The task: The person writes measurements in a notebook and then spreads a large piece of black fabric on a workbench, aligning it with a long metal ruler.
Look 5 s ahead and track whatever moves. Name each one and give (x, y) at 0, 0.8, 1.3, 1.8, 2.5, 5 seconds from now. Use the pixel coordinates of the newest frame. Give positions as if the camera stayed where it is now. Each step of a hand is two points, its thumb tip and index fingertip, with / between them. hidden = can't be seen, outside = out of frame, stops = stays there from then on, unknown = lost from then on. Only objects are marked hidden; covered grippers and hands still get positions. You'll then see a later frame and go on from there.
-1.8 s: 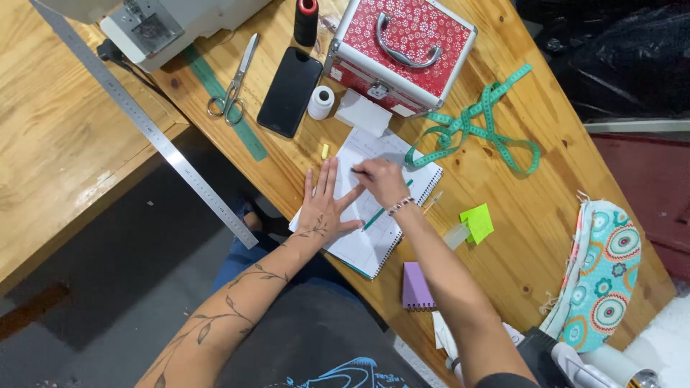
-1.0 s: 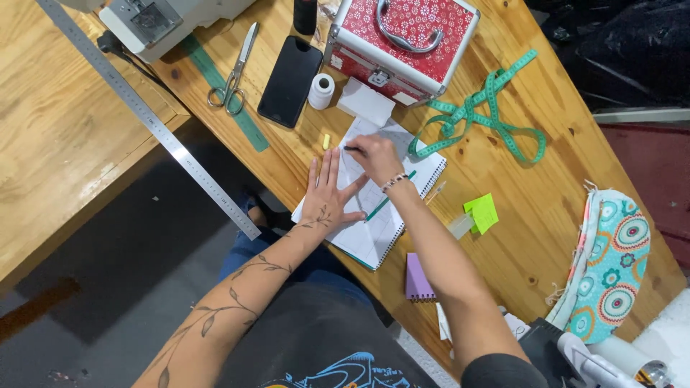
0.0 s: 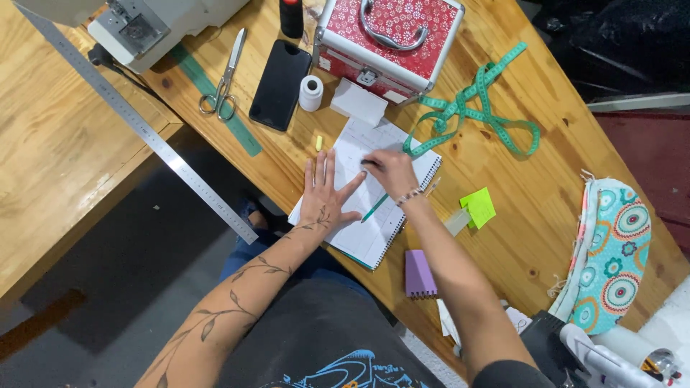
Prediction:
black triangular eraser: (368, 163) (393, 157) (406, 143) (376, 166) (382, 170) hidden
left hand: (363, 218)/(364, 174) (352, 213)/(355, 175) (332, 241)/(338, 204) (328, 243)/(340, 199) (315, 242)/(317, 221) outside
right hand: (363, 165)/(363, 159) (388, 158)/(394, 147) (404, 143)/(408, 139) (374, 166)/(377, 157) (336, 204)/(335, 174) outside

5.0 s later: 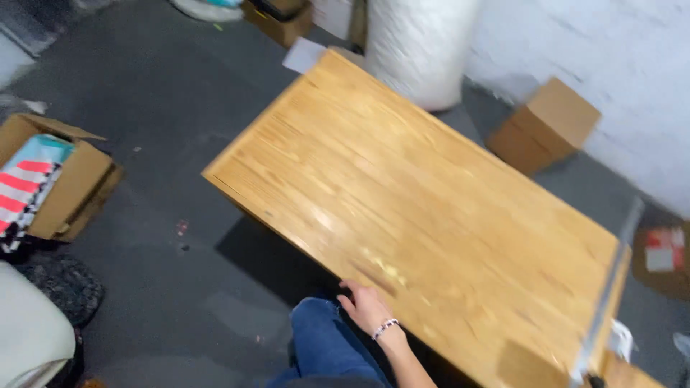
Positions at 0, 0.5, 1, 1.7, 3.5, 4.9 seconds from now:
large black fabric: hidden (298, 117) (298, 117) (298, 117) (424, 162) outside
right hand: (341, 295)/(341, 286) (245, 153)/(245, 153) (173, 87)/(181, 86) (347, 71)/(357, 79) (379, 87)/(384, 101) (397, 85)/(396, 89)

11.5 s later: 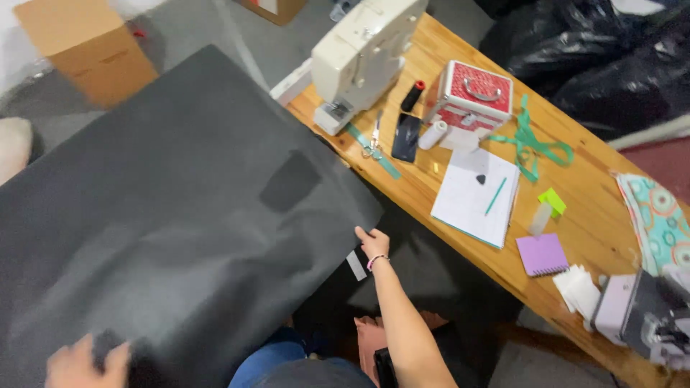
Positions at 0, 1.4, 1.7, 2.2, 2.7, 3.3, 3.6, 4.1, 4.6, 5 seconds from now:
green pencil: (495, 196) (495, 196) (495, 196) (495, 196) (495, 196) (495, 196) (495, 196) (488, 209) (480, 216) (472, 214)
long metal ruler: (357, 265) (357, 265) (357, 265) (292, 129) (303, 134) (314, 170) stops
large black fabric: (172, 237) (239, 199) (223, 190) (191, 190) (209, 185) (258, 198) stops
left hand: (158, 327)/(121, 308) (308, 227)/(284, 201) (314, 245)/(298, 194) (284, 262)/(282, 213) (332, 229)/(321, 190) (322, 209)/(315, 188) (334, 206)/(328, 187) (449, 220)/(455, 193) (453, 214)/(454, 195) (452, 214)/(447, 197)
right hand: (356, 228)/(369, 237) (469, 186)/(468, 186) (430, 178)/(427, 180) (349, 231)/(348, 233) (357, 223)/(362, 229) (414, 221)/(417, 219) (481, 207)/(492, 207) (473, 190)/(475, 192) (460, 200)/(464, 204) (455, 199)/(459, 196)

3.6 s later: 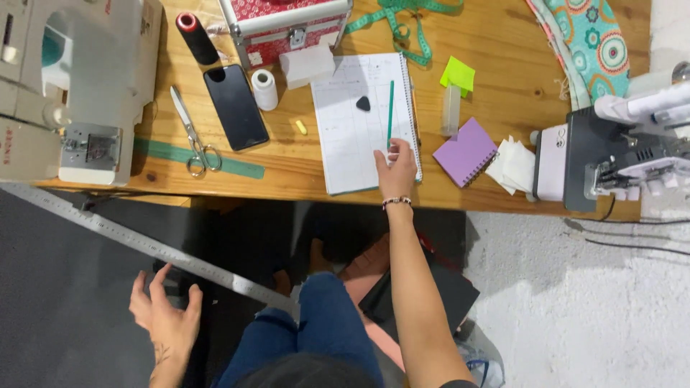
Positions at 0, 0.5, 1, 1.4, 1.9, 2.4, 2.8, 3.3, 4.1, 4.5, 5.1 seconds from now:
green pencil: (390, 115) (386, 147) (379, 169) (369, 172) (369, 175) (371, 175) (372, 174) (367, 178) (375, 164) (382, 168) (371, 180)
left hand: (195, 287)/(170, 267) (345, 200)/(335, 162) (348, 183)/(337, 158) (347, 183)/(331, 165) stops
right hand: (376, 152)/(389, 144) (357, 134)/(360, 134) (347, 160)/(355, 162) (341, 160)/(344, 158) (343, 163)/(343, 160) (345, 162)/(345, 161) (343, 164)/(345, 163) (339, 165)/(341, 164) (345, 154)/(349, 152) (346, 158)/(352, 156) (345, 167)/(345, 166)

